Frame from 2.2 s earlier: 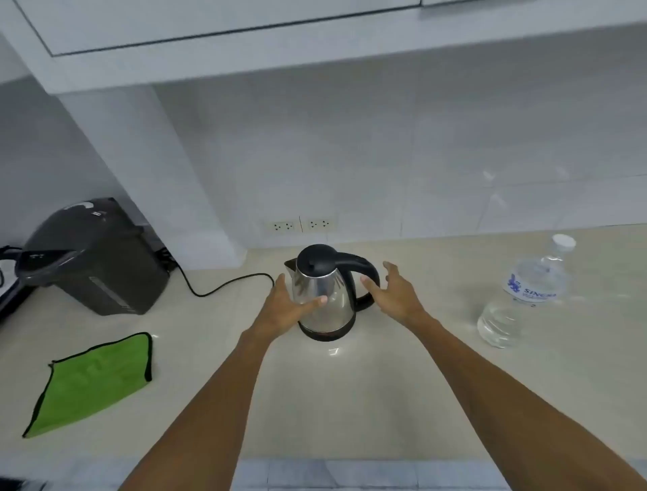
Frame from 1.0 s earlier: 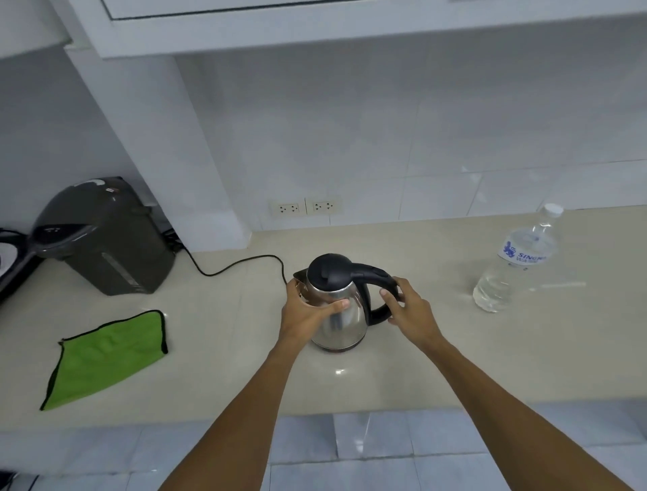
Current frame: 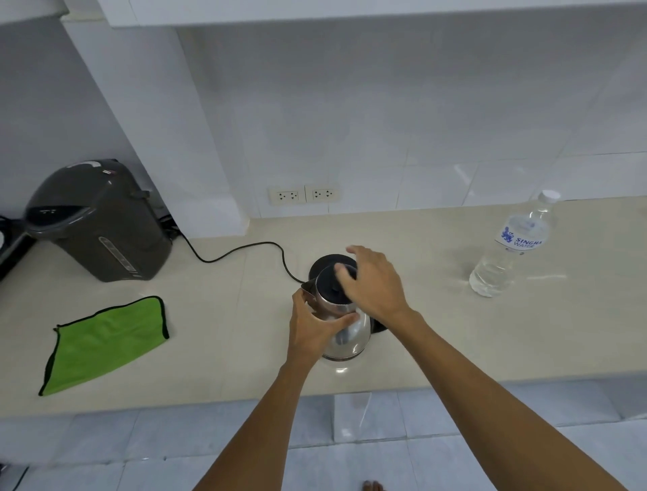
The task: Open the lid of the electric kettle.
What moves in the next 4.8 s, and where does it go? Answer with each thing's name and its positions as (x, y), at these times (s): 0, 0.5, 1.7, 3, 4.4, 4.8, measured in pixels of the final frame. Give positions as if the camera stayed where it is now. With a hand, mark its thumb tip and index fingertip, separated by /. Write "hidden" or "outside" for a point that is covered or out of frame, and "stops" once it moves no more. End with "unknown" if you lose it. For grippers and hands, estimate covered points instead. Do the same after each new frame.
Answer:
left hand: (360, 315)/(316, 288) (356, 318)/(318, 293) (360, 318)/(316, 291) (356, 316)/(312, 291) (362, 302)/(308, 261) (477, 285)/(424, 224)
right hand: (341, 264)/(349, 249) (335, 280)/(342, 262) (382, 258)/(368, 245) (415, 271)/(397, 270) (428, 265)/(425, 262) (513, 261)/(530, 233)

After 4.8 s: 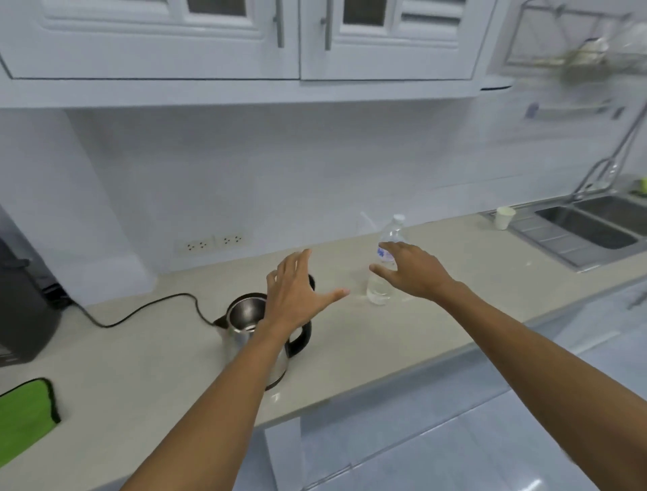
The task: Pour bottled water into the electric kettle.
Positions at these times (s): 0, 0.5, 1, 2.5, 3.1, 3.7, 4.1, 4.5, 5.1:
clear plastic Singha water bottle: (385, 264) (385, 264) (390, 255) (287, 322) (196, 358) (160, 389) (164, 391) (172, 385) (174, 385)
white bottle cap: (398, 219) (398, 219) (397, 217) (306, 213) (263, 246) (255, 239) (260, 245) (270, 247) (276, 251)
left hand: (349, 286)/(308, 248) (414, 256)/(381, 231) (409, 255)/(376, 241) (319, 314)/(293, 275) (234, 348)/(219, 318) (200, 378)/(194, 341) (204, 384)/(198, 352) (212, 379)/(206, 349) (219, 377)/(209, 346)
right hand: (371, 264)/(382, 244) (404, 223)/(407, 208) (388, 218)/(401, 217) (296, 210)/(298, 227) (258, 249)/(253, 250) (253, 237)/(244, 239) (258, 245)/(249, 247) (269, 248)/(260, 249) (274, 251)/(266, 252)

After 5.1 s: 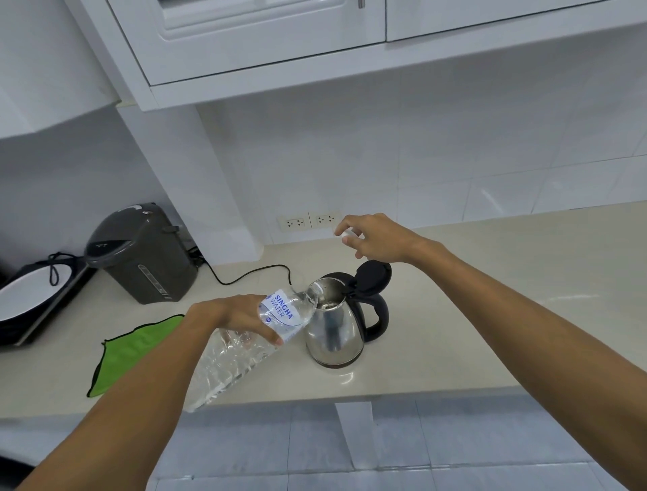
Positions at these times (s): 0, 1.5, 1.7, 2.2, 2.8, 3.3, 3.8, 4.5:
clear plastic Singha water bottle: (253, 344) (244, 348) (245, 349) (246, 348) (253, 344) (271, 335) (274, 337) (250, 358)
white bottle cap: (348, 235) (343, 246) (343, 247) (344, 248) (338, 252) (321, 255) (313, 255) (282, 279)
left hand: (284, 348)/(283, 317) (275, 350)/(275, 321) (275, 350)/(275, 322) (278, 353)/(276, 324) (285, 343)/(282, 312) (298, 333)/(289, 300) (304, 335)/(296, 297) (282, 360)/(282, 317)
right hand: (345, 235)/(338, 235) (341, 245)/(333, 245) (341, 246)/(334, 246) (341, 247)/(334, 248) (336, 255)/(330, 251) (330, 265)/(318, 253) (331, 255)/(311, 248) (308, 283)/(293, 269)

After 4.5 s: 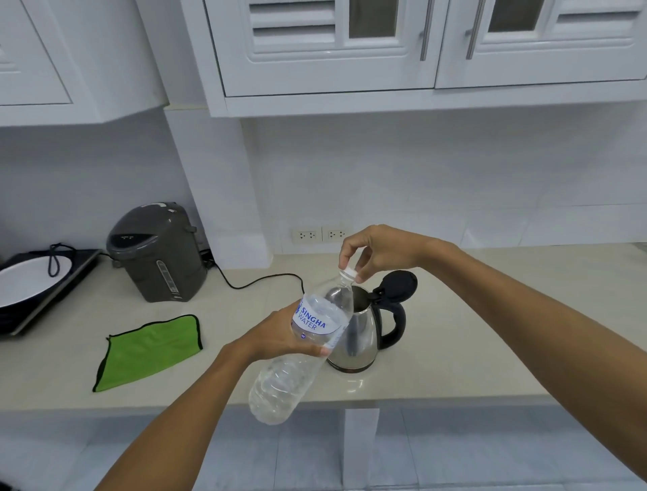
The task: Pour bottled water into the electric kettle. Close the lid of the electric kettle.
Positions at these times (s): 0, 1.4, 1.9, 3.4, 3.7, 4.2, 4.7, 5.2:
clear plastic Singha water bottle: (304, 346) (466, 347) (491, 287) (494, 278) stops
white bottle cap: (349, 273) (489, 282) (511, 241) stops
left hand: (329, 352)/(324, 314) (496, 357)/(461, 328) (511, 298)/(484, 277) (501, 302)/(464, 286) (492, 330)/(455, 305) (438, 371)/(404, 333) (363, 327)/(333, 295) (353, 325)/(325, 298)
right hand: (360, 282)/(347, 268) (460, 327)/(481, 295) (491, 275)/(504, 252) (500, 278)/(517, 255) (514, 316)/(533, 288) (445, 353)/(458, 314) (397, 300)/(411, 263) (352, 295)/(345, 264)

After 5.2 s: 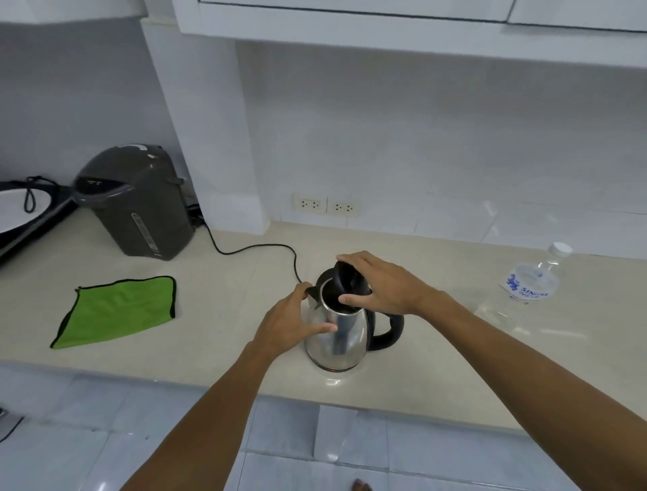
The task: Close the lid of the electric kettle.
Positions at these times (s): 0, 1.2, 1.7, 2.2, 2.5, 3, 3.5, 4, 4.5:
steel electric kettle with black lid and handle: (339, 325) (340, 325) (340, 321) (346, 275) (348, 264) (344, 269) stops
left hand: (338, 328)/(313, 288) (336, 329)/(309, 283) (342, 335)/(321, 296) (351, 274)/(328, 244) (353, 258)/(332, 232) (349, 264)/(328, 239) stops
right hand: (341, 295)/(340, 254) (362, 321)/(379, 273) (389, 318)/(393, 314) (395, 261)/(399, 259) (394, 247)/(397, 245) (387, 253)/(390, 250) (387, 253)/(391, 251) (395, 238)/(389, 251) (393, 240)/(388, 248)

